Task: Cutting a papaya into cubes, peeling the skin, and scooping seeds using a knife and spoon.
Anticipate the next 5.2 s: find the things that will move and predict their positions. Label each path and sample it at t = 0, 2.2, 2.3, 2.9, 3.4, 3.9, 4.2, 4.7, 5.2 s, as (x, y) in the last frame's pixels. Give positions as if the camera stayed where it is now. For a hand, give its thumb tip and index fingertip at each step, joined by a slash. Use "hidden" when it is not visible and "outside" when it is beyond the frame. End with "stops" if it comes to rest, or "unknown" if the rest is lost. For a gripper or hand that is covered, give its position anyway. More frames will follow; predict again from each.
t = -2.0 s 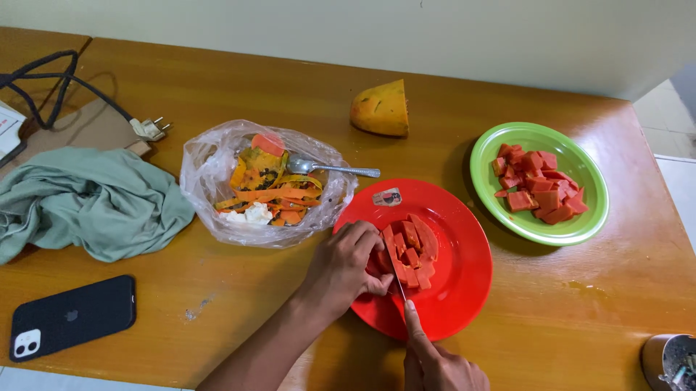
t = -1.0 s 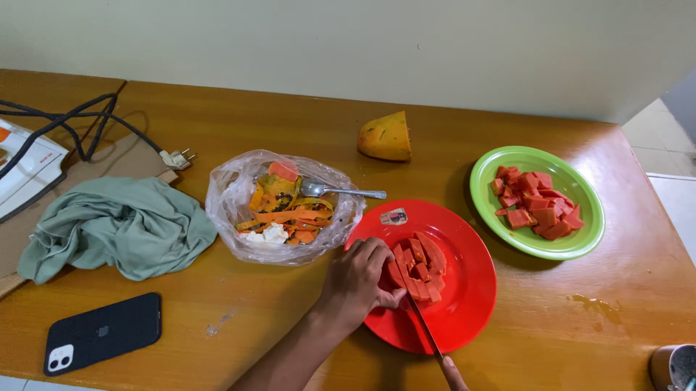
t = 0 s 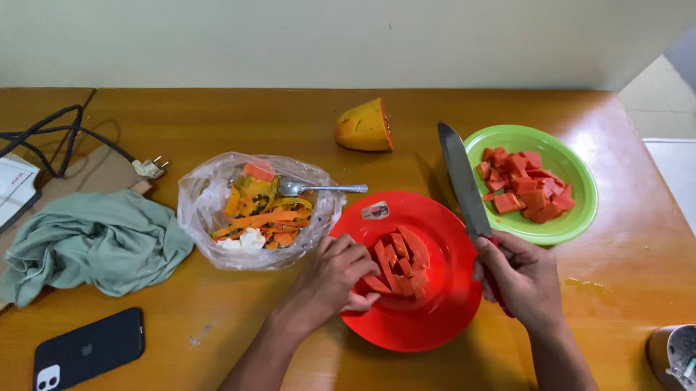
red-handled kitchen knife: (474, 217) (477, 193) (466, 198) (431, 211) (445, 212) (448, 201) (448, 213) (441, 208) (438, 209)
single papaya slice: (375, 285) (376, 229) (366, 205) (365, 212) (363, 214) (374, 217) (369, 214) (390, 220) hidden
left hand: (372, 297)/(373, 272) (392, 249)/(379, 228) (367, 214)/(365, 206) (356, 215)/(366, 212) (366, 223)/(359, 214) (370, 226)/(370, 214) (366, 223)/(367, 212) (383, 240)/(380, 216) unknown
right hand: (481, 239)/(481, 268) (487, 226)/(487, 241) (479, 234)/(476, 223) (453, 243)/(453, 214) (460, 240)/(456, 216) (468, 232)/(465, 214) (463, 234)/(461, 217) stops

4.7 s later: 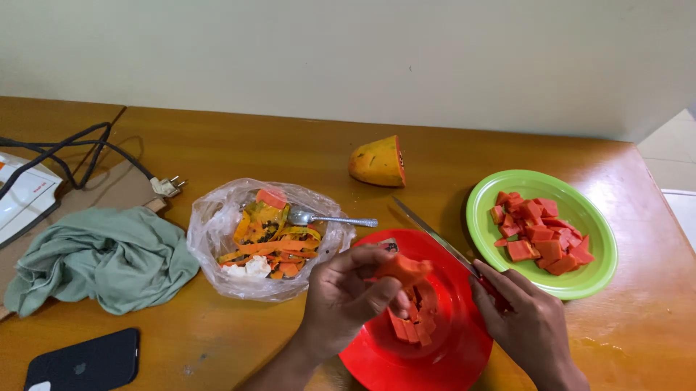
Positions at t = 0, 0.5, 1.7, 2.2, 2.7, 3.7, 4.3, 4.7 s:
red-handled kitchen knife: (455, 254) (451, 254) (454, 249) (456, 255) (460, 256) (458, 255) (474, 318) (502, 313)
right hand: (477, 283)/(476, 265) (473, 285)/(472, 266) (477, 280)/(479, 260) (478, 283)/(477, 265) (484, 284)/(482, 264) (480, 282)/(480, 268) (484, 352)/(477, 372) (505, 356)/(494, 353)

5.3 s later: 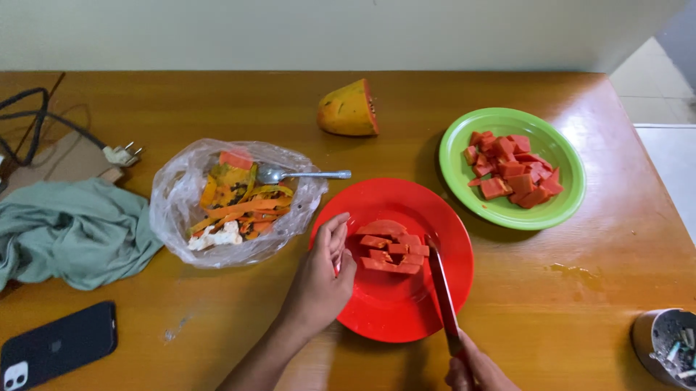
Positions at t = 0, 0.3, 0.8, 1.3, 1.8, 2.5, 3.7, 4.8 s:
red-handled kitchen knife: (447, 310) (435, 303) (431, 302) (416, 286) (415, 283) (425, 314) (408, 289) (404, 284)
left hand: (351, 257)/(349, 219) (359, 259)/(356, 220) (384, 287)/(373, 225) (394, 278)/(391, 226) (398, 277)/(394, 230) (400, 275)/(394, 226) (390, 270)/(384, 226) (370, 269)/(371, 233)
right hand: (456, 351)/(456, 340) (441, 346)/(439, 314) (441, 340)/(441, 313) (441, 344)/(429, 303) (434, 345)/(425, 299) (467, 374)/(442, 345) (431, 350)/(418, 305) (432, 335)/(412, 312)

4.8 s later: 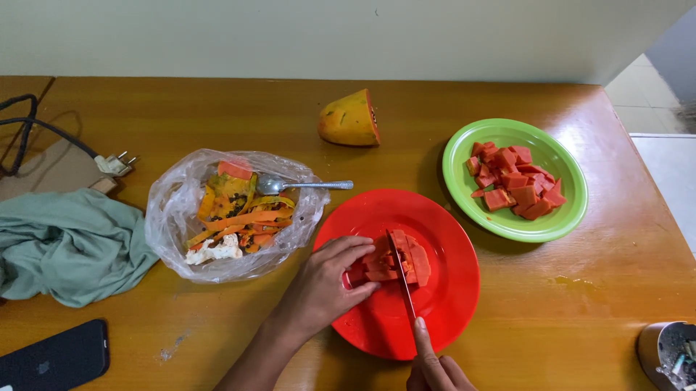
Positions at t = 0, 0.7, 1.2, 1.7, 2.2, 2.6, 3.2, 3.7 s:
red-handled kitchen knife: (409, 299) (406, 318) (404, 304) (393, 295) (409, 327) (397, 306) (391, 305) (442, 340)
right hand: (439, 352)/(418, 328) (435, 365)/(415, 339) (435, 365)/(415, 323) (396, 357)/(399, 308) (437, 376)/(419, 346) (424, 362)/(406, 326) (397, 369)/(398, 318) (473, 365)/(460, 336)

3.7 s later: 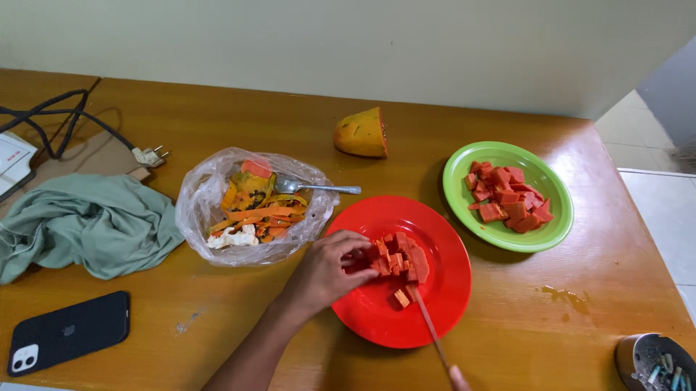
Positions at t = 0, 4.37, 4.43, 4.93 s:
red-handled kitchen knife: (433, 335) (459, 210) stops
right hand: (461, 359)/(450, 330) (469, 250)/(474, 225) stops

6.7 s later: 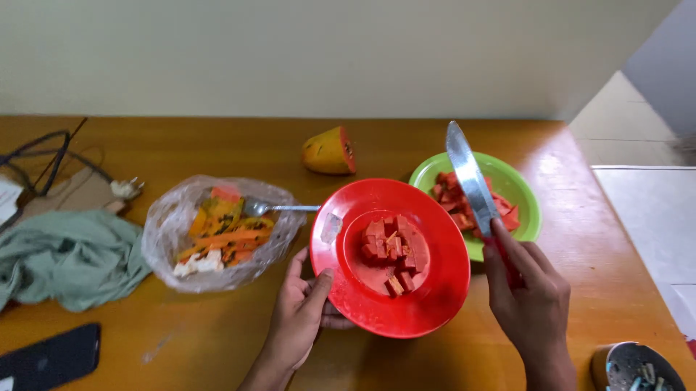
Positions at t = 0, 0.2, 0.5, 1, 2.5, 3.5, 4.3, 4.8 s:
red-handled kitchen knife: (482, 204) (507, 252) (503, 298) (509, 273) (507, 253) (496, 278) (515, 245) (534, 274)
red plastic plate: (389, 257) (407, 235) (429, 220) (434, 228) (421, 224) (427, 216) (353, 224) (340, 257)
pile of sliced papaya flesh: (394, 247) (394, 247) (458, 210) (448, 214) (414, 211) (468, 209) stops
left hand: (332, 274)/(324, 251) (353, 246)/(341, 222) (377, 224)/(366, 202) (383, 219)/(371, 201) (369, 217)/(358, 199) (377, 209)/(364, 190) (299, 232)/(290, 210) (282, 276)/(279, 255)
right hand: (490, 255)/(497, 223) (522, 297)/(536, 273) (532, 339)/(532, 322) (527, 312)/(536, 298) (521, 299)/(527, 275) (522, 317)/(522, 300) (528, 278)/(531, 261) (552, 311)/(567, 296)

